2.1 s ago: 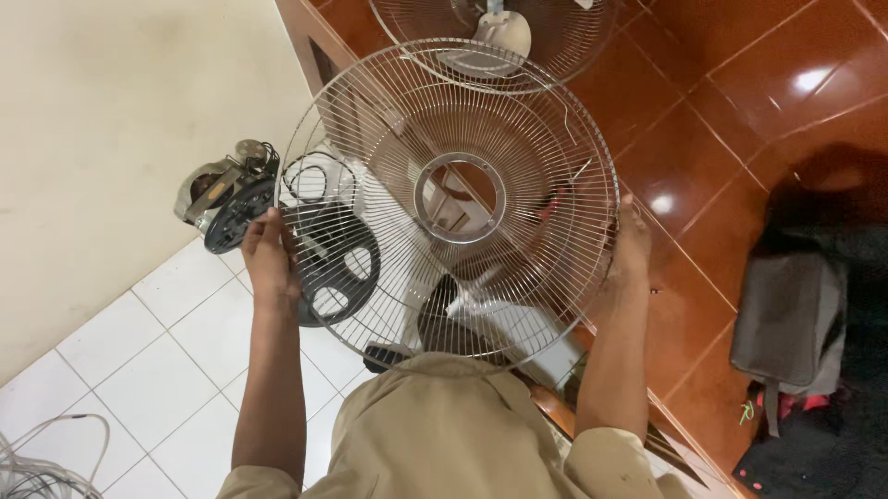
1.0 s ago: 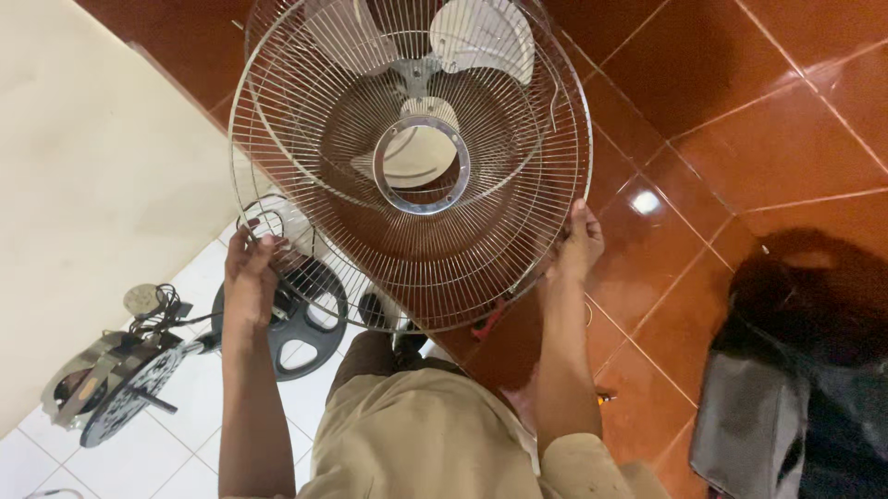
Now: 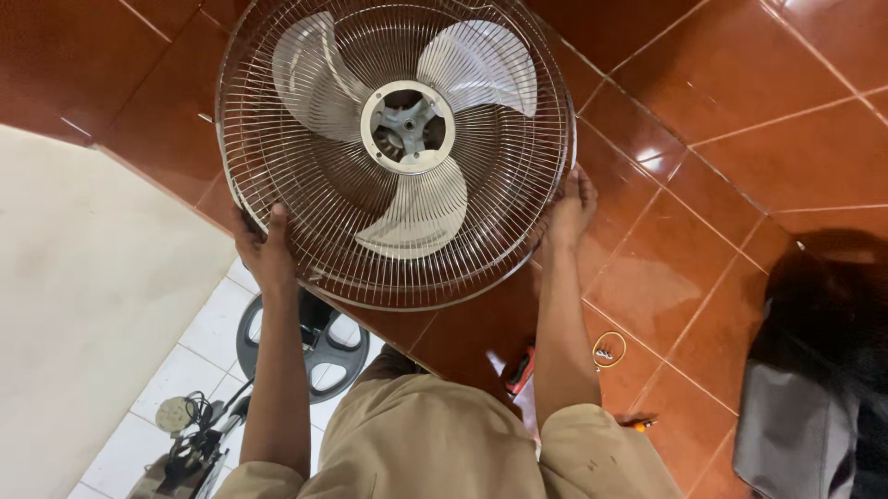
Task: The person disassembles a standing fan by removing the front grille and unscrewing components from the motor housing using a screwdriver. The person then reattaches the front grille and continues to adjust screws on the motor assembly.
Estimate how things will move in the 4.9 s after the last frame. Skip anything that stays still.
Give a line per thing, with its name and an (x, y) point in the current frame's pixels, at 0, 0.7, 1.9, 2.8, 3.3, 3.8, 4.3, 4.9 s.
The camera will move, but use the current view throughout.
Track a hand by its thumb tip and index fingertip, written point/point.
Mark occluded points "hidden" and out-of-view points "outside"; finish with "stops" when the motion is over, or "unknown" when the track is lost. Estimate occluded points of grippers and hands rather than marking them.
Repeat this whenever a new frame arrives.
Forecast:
round wire fan grille: (401, 136) (410, 122) (337, 108) stops
fan stand with exposed motor: (215, 430) (215, 430) (215, 430) (215, 430) (215, 430) (215, 430) (163, 458) (145, 463)
left hand: (276, 203)/(249, 188) (274, 204)/(250, 188) (291, 431)/(292, 412) outside outside outside outside outside
right hand: (576, 171)/(572, 164) (572, 188)/(574, 178) (301, 409)/(304, 391) outside outside outside outside outside

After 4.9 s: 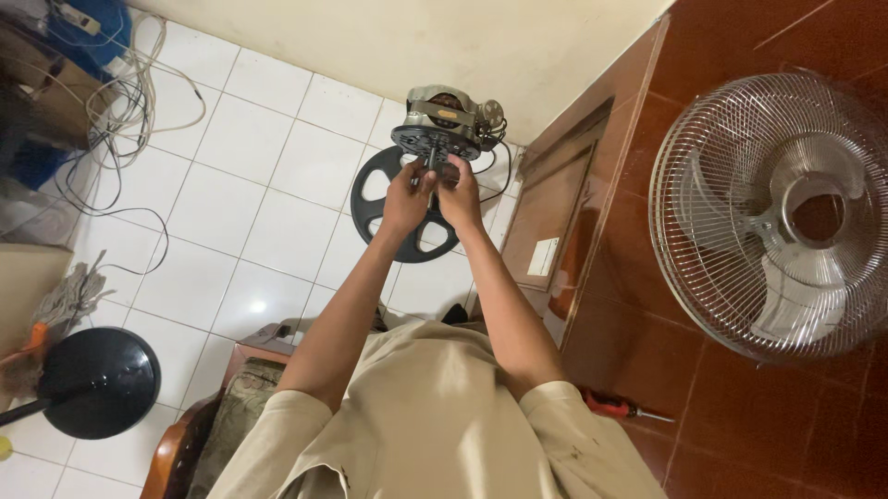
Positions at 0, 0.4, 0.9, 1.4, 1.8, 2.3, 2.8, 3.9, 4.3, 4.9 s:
fan stand with exposed motor: (434, 146) (442, 142) (456, 148) (463, 163) stops
red and black screwdriver: (624, 409) (624, 409) (624, 409) (624, 409) (624, 409) (624, 409) (617, 418) (550, 292) (474, 237) (437, 219)
left hand: (432, 174)/(423, 161) (438, 172)/(395, 135) (429, 147)/(413, 124) (489, 212)/(490, 213) (604, 309)/(601, 303) (665, 437)/(663, 424) (662, 456)/(663, 446) (572, 315)/(570, 312) (465, 232)/(466, 231) (434, 201)/(434, 191)
right hand: (435, 175)/(449, 156) (438, 173)/(472, 154) (450, 176)/(506, 148) (500, 211)/(524, 197) (603, 313)/(609, 306) (676, 456)/(669, 451) (676, 458)/(661, 466) (575, 328)/(578, 321) (480, 263)/(485, 252) (431, 234)/(429, 221)

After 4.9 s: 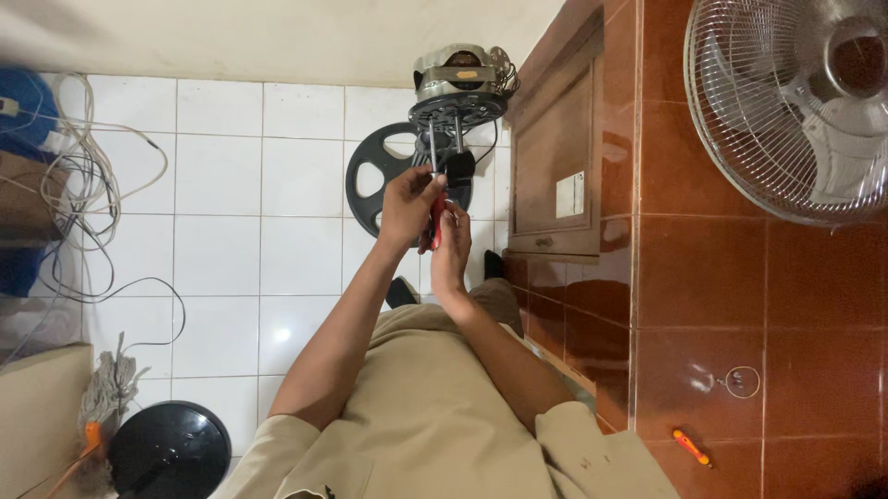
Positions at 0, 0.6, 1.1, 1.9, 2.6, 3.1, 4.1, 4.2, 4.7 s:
fan stand with exposed motor: (454, 116) (454, 116) (454, 116) (435, 112) (416, 114) stops
left hand: (441, 180)/(435, 170) (455, 168)/(450, 164) (411, 130)/(394, 99) (416, 111)/(409, 97) (397, 124)/(387, 115) stops
right hand: (448, 213)/(440, 201) (464, 198)/(453, 193) (460, 193)/(448, 193) (463, 196)/(453, 193) (453, 204)/(461, 185) (472, 183)/(461, 189) (464, 199)/(462, 191) (464, 198)/(462, 190) (460, 191)/(449, 197)

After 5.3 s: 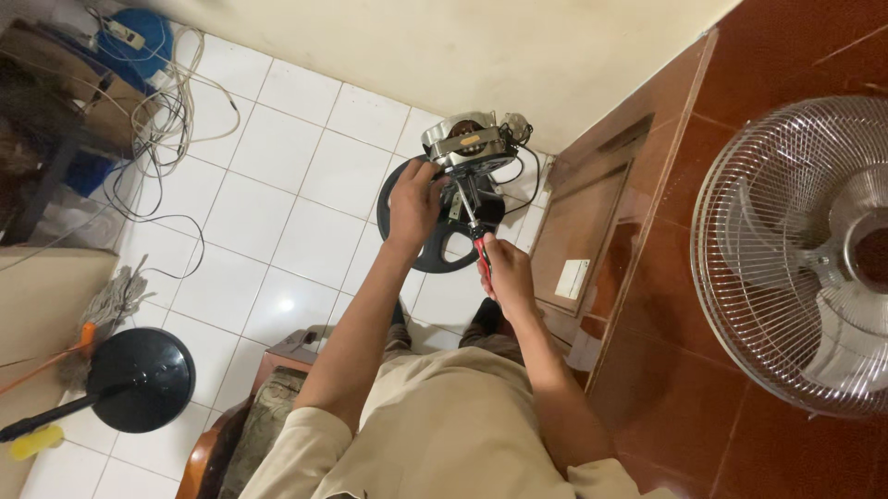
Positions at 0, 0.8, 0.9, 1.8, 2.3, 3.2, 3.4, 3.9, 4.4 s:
left hand: (444, 180)/(440, 170) (440, 182)/(440, 171) (441, 179)/(438, 170) (431, 181)/(427, 174) (424, 185)/(421, 180) (438, 172)/(426, 172) (433, 173)/(429, 169) (438, 175)/(437, 170) (438, 178)/(433, 167)
right hand: (491, 237)/(477, 254) (480, 234)/(488, 239) (478, 237)/(488, 243) (480, 238)/(460, 250) (481, 239)/(468, 252) (469, 245)/(486, 249) (478, 236)/(457, 247) (481, 236)/(462, 249) (458, 240)/(479, 247)

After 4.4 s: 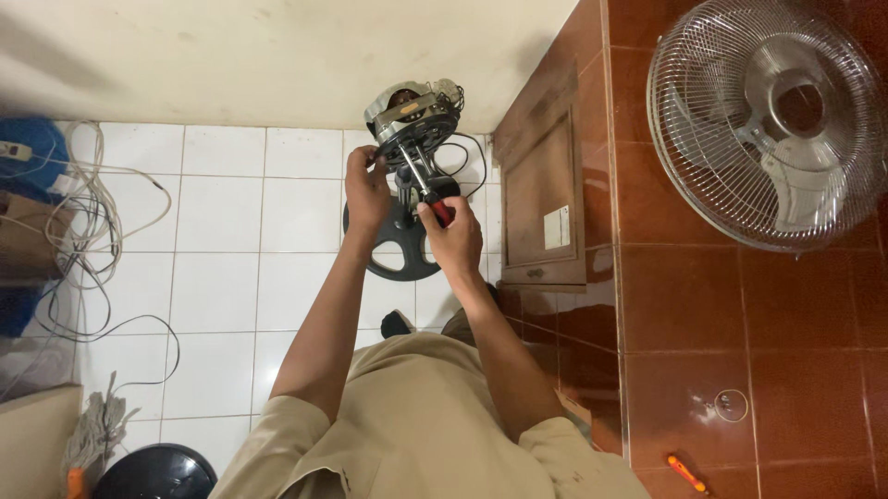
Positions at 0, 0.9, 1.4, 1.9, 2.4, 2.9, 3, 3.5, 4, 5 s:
fan stand with exposed motor: (413, 136) (417, 133) (417, 133) (418, 138) (417, 146) (417, 143) (418, 145) (418, 134) (403, 136) (394, 147)
red and black screwdriver: (431, 198) (402, 201) (409, 194) (426, 205) (437, 206) (442, 207) (445, 213) (433, 203) (422, 203) (405, 224)
left hand: (382, 159)/(374, 150) (400, 153)/(415, 160) (381, 148)/(370, 121) (380, 156)/(380, 141) (379, 171)/(380, 154) (384, 175)/(386, 155) (387, 176)/(386, 158) (384, 163)/(383, 147) (394, 158)/(386, 165) (387, 158)/(377, 167)
right hand: (421, 206)/(443, 208) (420, 210)/(395, 223) (425, 209)/(399, 220) (433, 210)/(430, 218) (456, 209)/(447, 220) (441, 217)/(449, 211) (446, 213)/(451, 216) (448, 202)/(432, 213) (416, 212)/(432, 205) (399, 224)/(406, 218)

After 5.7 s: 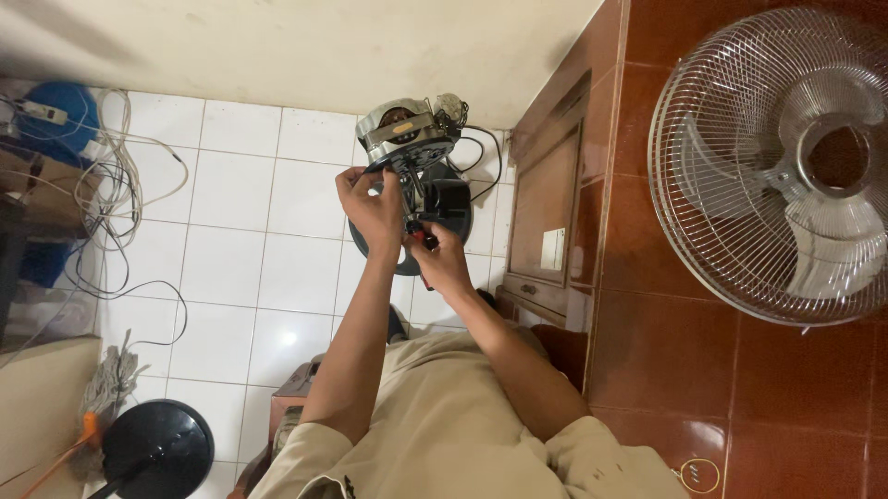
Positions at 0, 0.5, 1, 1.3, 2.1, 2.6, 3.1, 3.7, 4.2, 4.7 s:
fan stand with exposed motor: (412, 155) (429, 188) stops
red and black screwdriver: (416, 231) (436, 256) (483, 267) (531, 307) (706, 466) (734, 494) (717, 491) (725, 493) (694, 389) (604, 294)
small silver screw: hidden (381, 209) (455, 259) (512, 291) (723, 457) (750, 477) (758, 476) (761, 475) hidden hidden
left hand: (389, 171)/(387, 178) (390, 215)/(389, 210) (457, 268)/(458, 257) (509, 299)/(513, 290) (713, 455)/(720, 449) (744, 474)/(749, 470) (745, 466)/(752, 469) (738, 464)/(749, 463) (684, 374)/(687, 371) (591, 274)/(593, 277)
right hand: (403, 237)/(409, 241) (430, 269)/(425, 259) (462, 255)/(462, 259) (515, 294)/(514, 296) (697, 443)/(695, 445) (736, 474)/(725, 472) (716, 478)/(714, 477) (723, 479)/(730, 479) (684, 384)/(695, 377) (595, 296)/(611, 271)

